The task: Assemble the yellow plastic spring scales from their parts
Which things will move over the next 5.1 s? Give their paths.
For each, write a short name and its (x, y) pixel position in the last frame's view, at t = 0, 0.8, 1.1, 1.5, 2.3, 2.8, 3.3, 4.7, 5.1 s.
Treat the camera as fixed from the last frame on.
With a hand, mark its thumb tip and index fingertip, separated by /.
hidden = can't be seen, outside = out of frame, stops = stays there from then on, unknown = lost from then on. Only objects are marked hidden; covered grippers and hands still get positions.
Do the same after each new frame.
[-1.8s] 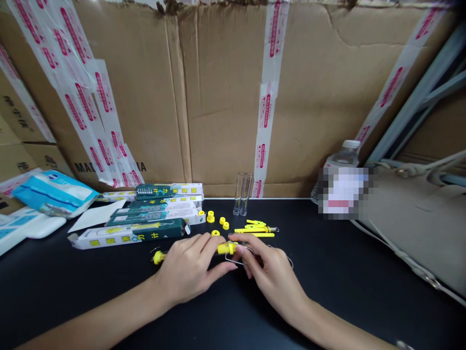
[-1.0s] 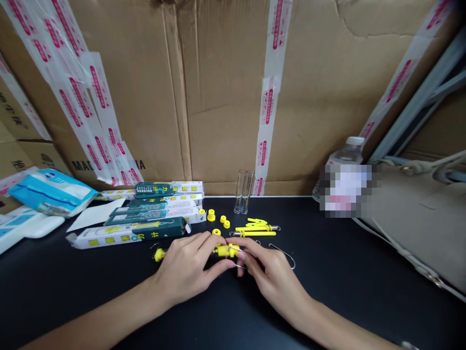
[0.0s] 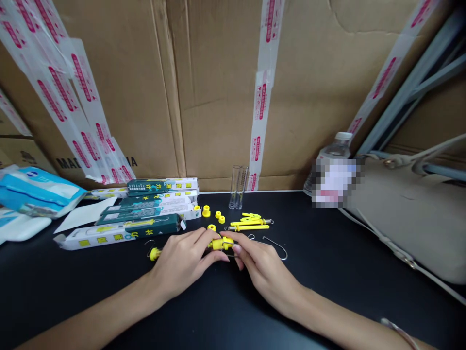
yellow and clear spring scale: (192, 248) (193, 253) (195, 254) stops
U-shaped metal wire handle: (237, 251) (242, 253) (243, 255) (241, 252) (244, 257) (242, 252) (244, 248) (243, 259) (243, 256)
left hand: (229, 256)/(218, 244) (233, 260)/(221, 246) (235, 262)/(224, 249) (234, 261)/(222, 244) (235, 263)/(226, 250) (232, 260)/(225, 246) (233, 261)/(226, 243) (233, 263)/(229, 248) (237, 267)/(225, 247)
right hand: (237, 246)/(221, 237) (239, 243)/(225, 249) (241, 243)/(228, 252) (238, 239)/(225, 240) (238, 240)/(248, 263) (234, 237)/(240, 258) (229, 248)/(231, 256) (233, 235)/(242, 256) (233, 234)/(240, 251)

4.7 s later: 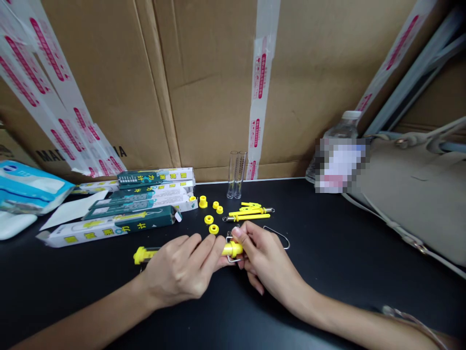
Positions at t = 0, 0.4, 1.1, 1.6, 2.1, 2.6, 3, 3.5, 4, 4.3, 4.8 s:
U-shaped metal wire handle: (240, 251) (240, 248) (237, 241) (238, 249) (241, 256) (240, 253) (238, 246) (235, 244) (236, 240) stops
left hand: (229, 255)/(225, 240) (234, 260)/(221, 239) (230, 256)/(215, 240) (233, 264)/(216, 243) (239, 268)/(215, 252) (231, 260)/(217, 252) (230, 258)/(217, 253) (229, 260)/(215, 250) (229, 260)/(211, 255) (231, 259)/(213, 257) (232, 257)/(211, 256)
right hand: (229, 226)/(239, 247) (229, 224)/(237, 242) (227, 237)/(222, 235) (230, 233)/(227, 245) (237, 234)/(243, 252) (243, 245)/(227, 242) (245, 237)/(231, 243) (233, 228)/(231, 244) (222, 244)/(224, 248) (222, 245)/(222, 246) (221, 245)/(220, 244)

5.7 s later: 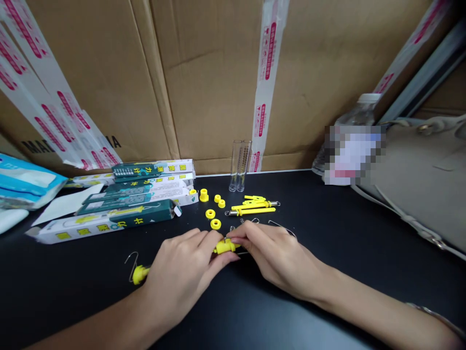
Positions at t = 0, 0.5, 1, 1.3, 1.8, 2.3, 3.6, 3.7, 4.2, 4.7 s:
yellow and clear spring scale: (188, 260) (192, 259) (191, 259) (190, 261) (195, 261) (194, 263) (185, 258) (185, 260) (187, 263) (218, 235)
U-shaped metal wire handle: (240, 248) (241, 245) (240, 243) (240, 246) (246, 249) (250, 252) (238, 255) (238, 258) (247, 246) (255, 233)
left hand: (230, 254)/(218, 252) (230, 252)/(234, 246) (234, 249)/(229, 244) (235, 252)/(226, 247) (238, 262)/(226, 248) (240, 265)/(225, 258) (232, 256)/(213, 248) (225, 246)/(214, 245) (221, 246)/(218, 248) (189, 255)/(179, 238)
right hand: (243, 240)/(232, 244) (245, 231)/(233, 241) (243, 230)/(235, 241) (242, 232)/(234, 243) (248, 236)/(237, 249) (259, 245)/(238, 254) (227, 261)/(222, 240) (224, 263)/(224, 245) (222, 266)/(228, 259) (253, 240)/(250, 226)

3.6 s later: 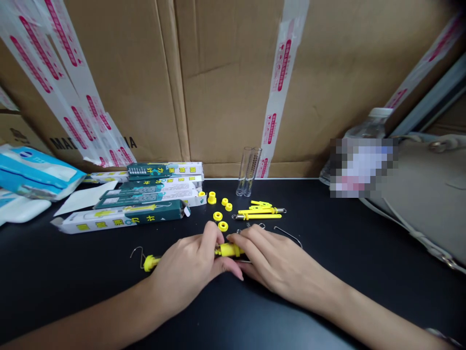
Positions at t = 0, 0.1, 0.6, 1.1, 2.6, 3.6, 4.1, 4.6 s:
yellow and clear spring scale: (195, 256) (195, 257) (197, 261) (227, 236) (242, 225) (240, 222) (243, 218) (238, 222)
U-shaped metal wire handle: (245, 257) (245, 260) (254, 248) (262, 237) (283, 198) (289, 201) (301, 197) (286, 197)
left hand: (239, 257)/(221, 248) (234, 246)/(222, 245) (231, 246)/(227, 248) (200, 253)/(190, 237) (204, 255)/(209, 246) (198, 242)/(203, 239) (194, 243)/(202, 238) (200, 250)/(204, 248)
right hand: (235, 262)/(229, 242) (232, 263)/(232, 246) (230, 266)/(235, 260) (260, 243)/(258, 230) (274, 207)/(266, 196) (285, 194)/(266, 200) (291, 196)/(275, 201) (279, 194)/(264, 201)

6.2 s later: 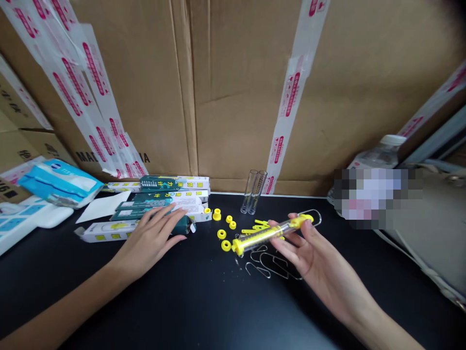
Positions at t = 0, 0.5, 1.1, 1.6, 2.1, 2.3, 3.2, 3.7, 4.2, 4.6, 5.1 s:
yellow and clear spring scale: (271, 233) (281, 256) (232, 286) (226, 288) (251, 282) stops
U-shaped metal wire handle: (308, 218) (295, 218) (289, 280) hidden hidden hidden hidden hidden hidden hidden hidden
long green and white product box: (136, 229) (160, 239) (154, 242) (158, 243) (171, 254) (175, 257) (171, 262) (168, 268) (164, 275) (161, 276) (158, 277)
left hand: (184, 234)/(188, 214) (198, 255)/(212, 242) (198, 257)/(205, 244) (204, 260)/(207, 238) (221, 268)/(224, 256) (226, 266)/(231, 258) (224, 267)/(229, 257) (226, 266)/(227, 255) (234, 276)/(227, 256) (235, 279)/(227, 260) (231, 273)/(226, 256)
right hand: (300, 221)/(289, 216) (296, 224)/(282, 226) (260, 289)/(260, 279) (257, 296)/(248, 289) (247, 274)/(242, 243) (243, 272)/(236, 243) (236, 280)/(238, 258) (236, 278)/(238, 268) (235, 281)/(235, 277) (235, 283)/(234, 284) (238, 279)/(224, 272)

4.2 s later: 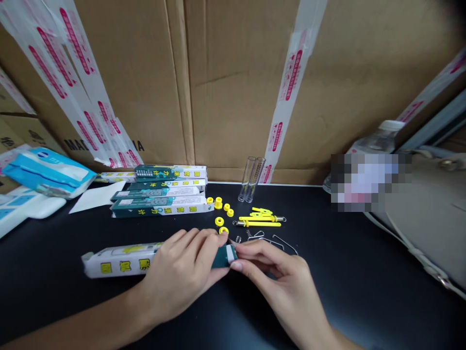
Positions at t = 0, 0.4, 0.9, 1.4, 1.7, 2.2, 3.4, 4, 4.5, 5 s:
long green and white product box: (160, 259) (157, 260) (154, 261) (154, 260) (161, 261) (167, 252) (170, 250) (176, 252) (180, 255) (172, 250)
left hand: (231, 258)/(224, 240) (232, 261)/(224, 244) (229, 256)/(223, 241) (229, 249)/(223, 235) (234, 257)/(225, 240) (240, 261)/(226, 236) (243, 266)/(226, 234) (246, 281)/(230, 250) (254, 300)/(235, 263) (244, 265)/(225, 237)
right hand: (232, 262)/(232, 259) (232, 265)/(231, 266) (235, 262)/(221, 255) (234, 260)/(232, 262) (235, 265)/(236, 277) (247, 272)/(242, 269) (240, 265)/(232, 241) (239, 287)/(239, 263) (238, 303)/(244, 278) (242, 267)/(238, 265)

